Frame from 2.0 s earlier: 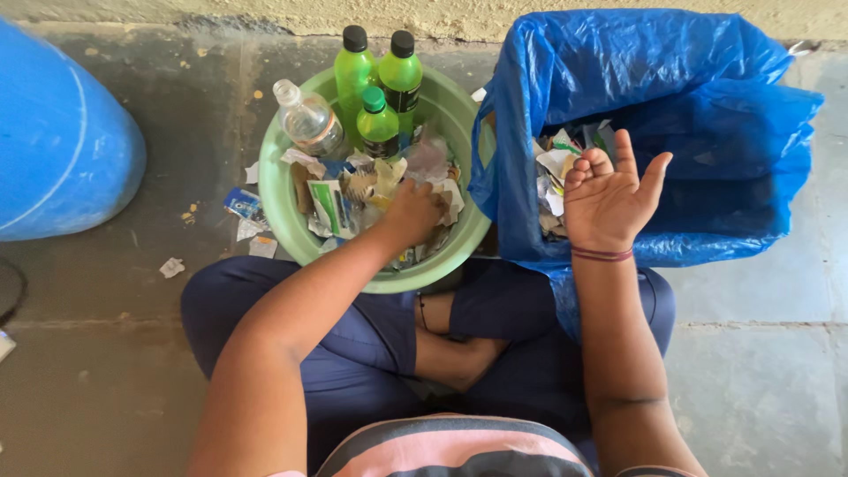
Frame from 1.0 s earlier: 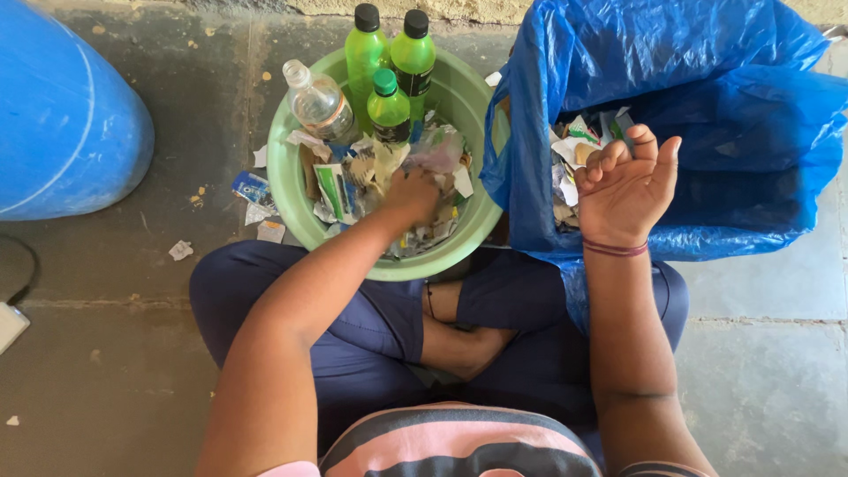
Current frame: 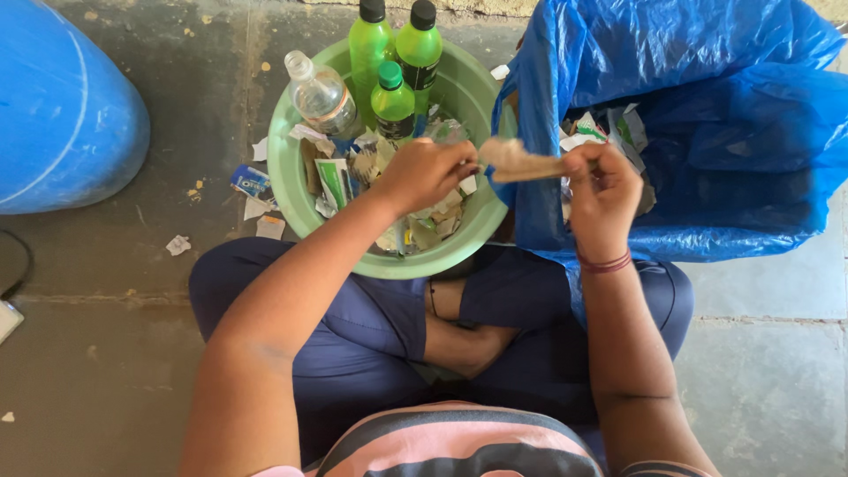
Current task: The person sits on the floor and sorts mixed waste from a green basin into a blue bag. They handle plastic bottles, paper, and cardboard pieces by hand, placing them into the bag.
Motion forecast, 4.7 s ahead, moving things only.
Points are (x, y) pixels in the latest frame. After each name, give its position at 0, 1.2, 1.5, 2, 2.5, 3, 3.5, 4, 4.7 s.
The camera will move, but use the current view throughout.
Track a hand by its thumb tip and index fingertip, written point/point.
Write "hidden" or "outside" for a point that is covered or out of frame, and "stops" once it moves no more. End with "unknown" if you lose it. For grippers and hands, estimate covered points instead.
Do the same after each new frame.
small white paper scrap: hidden hidden (446, 221) (450, 196) (473, 159) (504, 187) (664, 132) hidden hidden
green and white carton piece: (335, 183) (335, 183) (335, 183) (335, 183) (335, 183) (335, 183) (335, 183) (354, 184) (372, 184)
left hand: (477, 170)/(469, 162) (443, 206)/(443, 196) (428, 228)/(447, 203) (445, 213)/(449, 193) (444, 122)/(483, 133) (449, 137)/(497, 152) (425, 131)/(409, 136) (352, 148)/(356, 145) (360, 147)/(362, 148)
right hand: (568, 152)/(570, 154) (693, 140)/(647, 143) (688, 139)/(641, 144) (686, 138)/(638, 149) (569, 156)/(570, 158) (517, 194)/(527, 191) (711, 148)/(658, 158) (718, 152)/(660, 161) (707, 152)/(651, 169)

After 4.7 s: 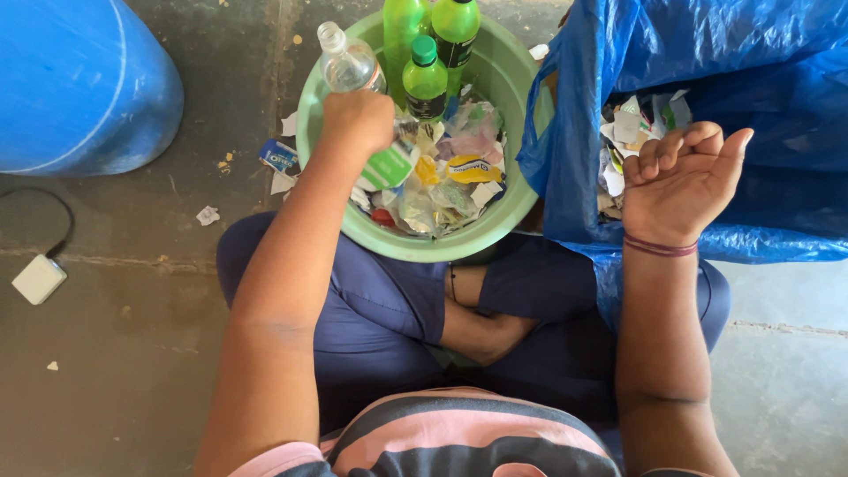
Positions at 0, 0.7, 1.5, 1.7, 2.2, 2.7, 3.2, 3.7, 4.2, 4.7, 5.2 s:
green and white carton piece: (387, 166) (432, 186) hidden hidden hidden hidden hidden hidden hidden hidden hidden
left hand: (376, 126)/(378, 127) (438, 161)/(440, 162) (449, 198)/(454, 194) (439, 198)/(433, 191) (426, 183)/(424, 178) (427, 196)/(428, 179) (424, 194)/(424, 166) (422, 184)/(424, 158) (434, 171)/(436, 161) (421, 192)/(430, 175) (463, 143)/(476, 104)
right hand: (752, 142)/(687, 159) (748, 135)/(683, 151) (732, 125)/(673, 138) (733, 127)/(673, 144) (733, 127)/(671, 147) (732, 127)/(671, 145) (730, 126)/(668, 147) (732, 128)/(670, 146) (728, 128)/(667, 149) (729, 129)/(668, 149) (637, 141)/(624, 150)

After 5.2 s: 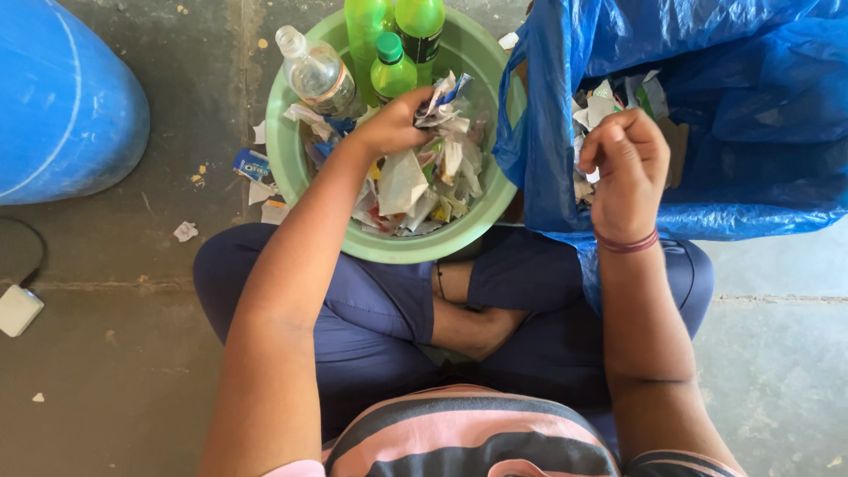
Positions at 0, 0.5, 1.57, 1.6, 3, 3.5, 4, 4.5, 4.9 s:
bunch of paper scraps and blue wrapper: (444, 106) (445, 111) (428, 105) (427, 107) hidden hidden hidden hidden hidden
left hand: (442, 137)/(452, 96) (442, 140)/(455, 97) (432, 126)/(430, 129) (430, 126)/(428, 132) (433, 185)/(427, 155) (445, 157)/(433, 146) (500, 192)/(493, 181) (485, 184)/(495, 153) (446, 197)/(440, 188)
right hand: (614, 126)/(601, 136) (510, 169)/(519, 160) (561, 170)/(553, 159) (569, 167)/(559, 158) (595, 126)/(596, 132) (574, 132)/(585, 138) (500, 192)/(508, 188) (597, 134)/(622, 119) (588, 139)/(607, 117)

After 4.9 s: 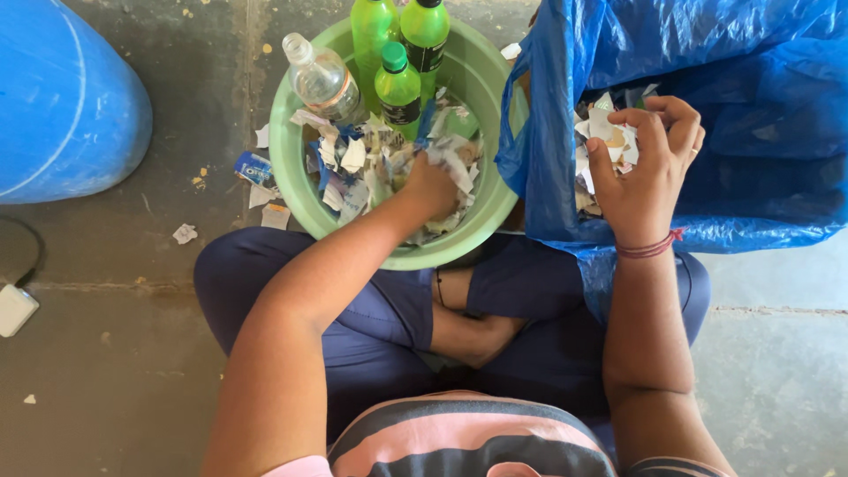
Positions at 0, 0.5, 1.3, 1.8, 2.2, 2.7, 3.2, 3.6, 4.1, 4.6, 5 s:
torn white and brown card scrap: hidden hidden hidden hidden hidden hidden (469, 170) (481, 184) (483, 180) (586, 148) hidden
left hand: (449, 203)/(443, 194) (434, 194)/(441, 175) (432, 208)/(434, 203) (439, 211)/(440, 198) (423, 219)/(426, 209) (431, 193)/(440, 180) (466, 153)/(460, 146) (481, 168)/(473, 158) (480, 168)/(475, 159) (441, 143)/(447, 136) (420, 136)/(419, 139)
right hand: (593, 150)/(612, 129) (591, 149)/(611, 131) (580, 154)/(599, 134) (577, 157)/(592, 134) (575, 159)/(589, 135) (573, 158)/(588, 137) (573, 156)/(587, 138) (507, 187)/(519, 163) (506, 180)/(514, 178) (606, 157)/(609, 169) (647, 132)/(661, 162)

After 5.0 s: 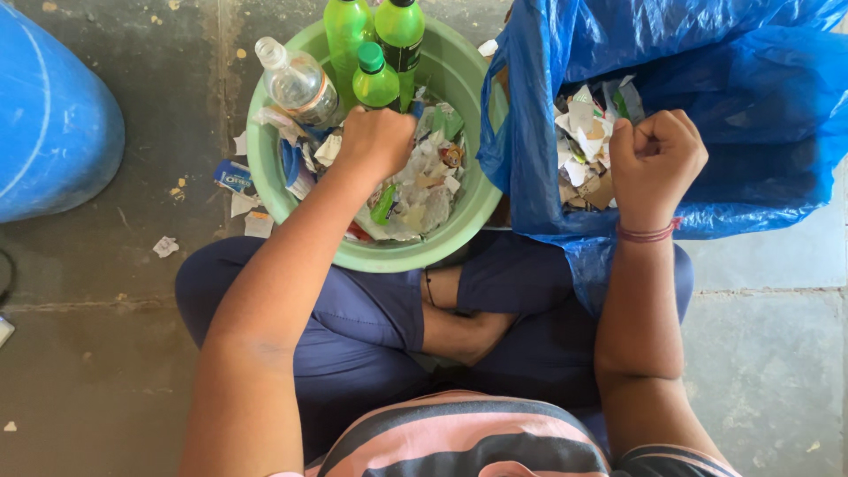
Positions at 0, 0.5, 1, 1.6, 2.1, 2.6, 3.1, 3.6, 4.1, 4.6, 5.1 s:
white card piece with green edge: hidden hidden hidden hidden hidden hidden hidden hidden (463, 168) (471, 175) (656, 101)
left hand: (402, 136)/(400, 139) (427, 165)/(428, 159) (430, 171)/(438, 158) (434, 214)/(448, 192) (422, 219)/(413, 200) (409, 216)/(401, 197) (407, 204)/(400, 189) (434, 191)/(426, 183) (441, 167)/(442, 151) (452, 159)/(439, 156) (421, 144)/(424, 131)
right hand: (625, 126)/(640, 155) (608, 125)/(624, 149) (605, 125)/(620, 147) (598, 127)/(616, 145) (593, 128)/(611, 148) (591, 127)/(609, 149) (591, 131)/(608, 149) (590, 132)/(606, 148) (537, 168)/(552, 163) (498, 181)/(484, 173) (642, 126)/(653, 113)

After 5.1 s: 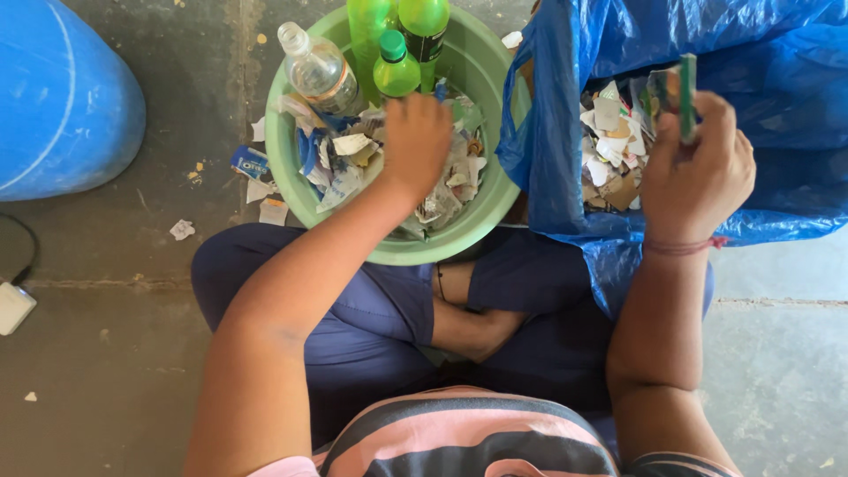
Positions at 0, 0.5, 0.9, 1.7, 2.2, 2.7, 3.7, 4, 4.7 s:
white card piece with green edge: (686, 97) (642, 100) stops
torn brown cardboard piece: hidden hidden hidden hidden (453, 181) (466, 178) (504, 170) (529, 173) (649, 120)
left hand: (434, 136)/(437, 123) (416, 195)/(414, 190) (395, 194)/(393, 188) (429, 172)/(436, 160) (442, 144)/(436, 117) (435, 199)/(457, 173) (488, 195)/(509, 168) (493, 190)/(509, 162) (450, 110)/(451, 106)
right hand: (668, 123)/(680, 110) (640, 118)/(658, 108) (635, 119)/(649, 115) (624, 125)/(638, 120) (619, 126)/(633, 119) (613, 128)/(627, 122) (509, 200)/(512, 176) (532, 178)/(540, 172) (664, 114)/(672, 109)

